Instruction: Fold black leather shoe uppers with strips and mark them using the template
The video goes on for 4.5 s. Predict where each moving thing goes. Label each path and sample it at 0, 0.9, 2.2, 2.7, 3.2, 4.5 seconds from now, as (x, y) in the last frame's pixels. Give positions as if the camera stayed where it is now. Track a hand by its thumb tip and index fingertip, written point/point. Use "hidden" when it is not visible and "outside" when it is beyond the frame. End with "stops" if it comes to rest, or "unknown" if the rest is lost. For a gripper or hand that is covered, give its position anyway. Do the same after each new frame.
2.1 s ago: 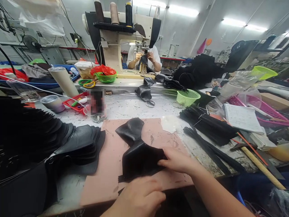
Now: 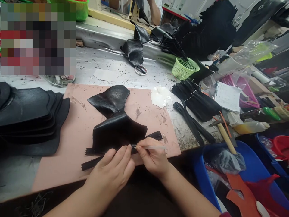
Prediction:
black leather shoe upper: (116, 123) (116, 123) (116, 123) (116, 155) (97, 179) hidden
black zipper strip: (132, 149) (132, 149) (132, 149) (138, 123) (146, 88) (77, 140)
thin silver marking pen: (153, 147) (153, 150) hidden (159, 132) stops
left hand: (130, 164)/(131, 162) (130, 163)/(131, 161) (91, 146)/(87, 143) (100, 176)/(90, 167) (68, 124)/(84, 118) (9, 175)/(28, 150)
right hand: (140, 146)/(136, 150) (138, 148)/(135, 152) (152, 138)/(153, 130) unknown

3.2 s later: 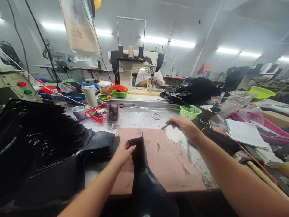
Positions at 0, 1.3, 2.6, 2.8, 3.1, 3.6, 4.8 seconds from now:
black leather shoe upper: (144, 178) (141, 184) (147, 187) (148, 188) (148, 189) (152, 187) (157, 192)
black zipper strip: (165, 127) (141, 148) (137, 160) stops
left hand: (133, 143)/(136, 142) (130, 152)/(126, 149) (137, 158)/(137, 156) (138, 160)/(136, 156) (138, 159)/(135, 156) (138, 161)/(137, 155) (136, 163)/(143, 164)
right hand: (176, 115)/(171, 119) (151, 163)/(142, 167) (142, 161)/(146, 165) (143, 160)/(147, 166) (143, 160)/(147, 166) (143, 160)/(147, 164) (143, 160)/(147, 164)

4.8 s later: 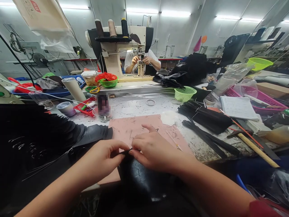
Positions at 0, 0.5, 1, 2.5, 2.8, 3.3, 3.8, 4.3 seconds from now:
black leather shoe upper: (145, 180) (143, 181) (144, 178) (143, 167) (144, 165) (144, 168) (142, 167) (145, 164)
black zipper strip: (127, 152) (127, 152) (128, 150) (137, 137) (138, 136) (140, 138) (145, 131) (145, 128)
left hand: (124, 156)/(132, 155) (122, 155)/(122, 160) (124, 154)/(130, 152) (131, 151)/(130, 152) (133, 146)/(129, 151) (133, 148)/(136, 148) (135, 146)/(132, 150) (137, 142)/(135, 144)
right hand: (131, 151)/(136, 154) (133, 154)/(136, 156) (134, 148)/(135, 151) (143, 140)/(144, 142) (144, 140)/(143, 142) (146, 140)/(146, 144) (146, 138)/(150, 147) (146, 135)/(148, 139)

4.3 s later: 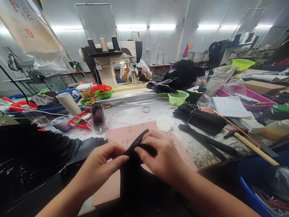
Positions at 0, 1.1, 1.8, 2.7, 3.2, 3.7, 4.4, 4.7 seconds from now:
black leather shoe upper: (138, 181) (132, 181) (132, 181) (134, 178) (134, 177) (133, 176) (133, 181) (133, 183)
black zipper strip: (137, 141) (129, 147) (132, 146) (141, 132) (135, 141) (140, 136) (140, 142) (139, 144)
left hand: (129, 156)/(128, 159) (131, 155)/(129, 155) (133, 156)/(132, 152) (136, 147)/(136, 151) (136, 148)/(140, 148) (137, 144)/(138, 148) (138, 148)/(141, 153) (141, 148)/(140, 153)
right hand: (138, 148)/(140, 153) (133, 152)/(141, 152) (135, 149)/(141, 151) (140, 148)/(140, 150) (142, 147)/(148, 152) (141, 146)/(144, 149) (143, 153)/(145, 156) (143, 153)/(145, 157)

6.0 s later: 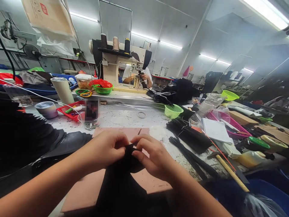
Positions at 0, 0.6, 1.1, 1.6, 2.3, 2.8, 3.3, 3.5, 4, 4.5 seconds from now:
black leather shoe upper: (121, 181) (122, 180) (121, 178) (123, 181) (126, 180) (124, 181) (124, 179) (125, 179) (127, 181) (127, 181)
black zipper strip: (133, 145) (134, 146) (137, 141) (134, 149) (135, 148) (134, 149) (136, 150) (140, 150) (142, 149) (143, 149)
left hand: (124, 149)/(127, 152) (127, 151)/(130, 153) (131, 147)/(129, 152) (132, 150)/(135, 154) (133, 153)/(132, 154) (133, 155)/(133, 156) (133, 155)/(131, 159) (134, 156)/(130, 160) (138, 156)/(134, 159) (138, 155)/(138, 160)
right hand: (134, 153)/(137, 157) (135, 149)/(141, 156) (140, 148)/(141, 152) (135, 159)/(144, 163) (139, 153)/(146, 157) (137, 153)/(144, 157) (145, 156)/(141, 159) (144, 155)/(143, 148) (143, 153)/(141, 142) (143, 153)/(143, 143)

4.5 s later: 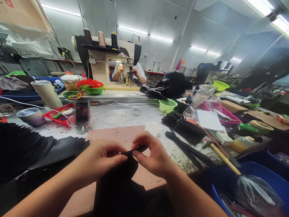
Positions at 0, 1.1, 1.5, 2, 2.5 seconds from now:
black zipper strip: (135, 151) (134, 151) (131, 147) (131, 147) (127, 149)
left hand: (128, 157)/(130, 162) (128, 153)/(129, 156) (127, 149)/(124, 156) (124, 153)/(124, 158) (121, 149)/(124, 152)
right hand: (135, 154)/(134, 144) (136, 152)/(136, 149) (134, 148)/(132, 151) (136, 146)/(132, 142) (133, 148)/(127, 149)

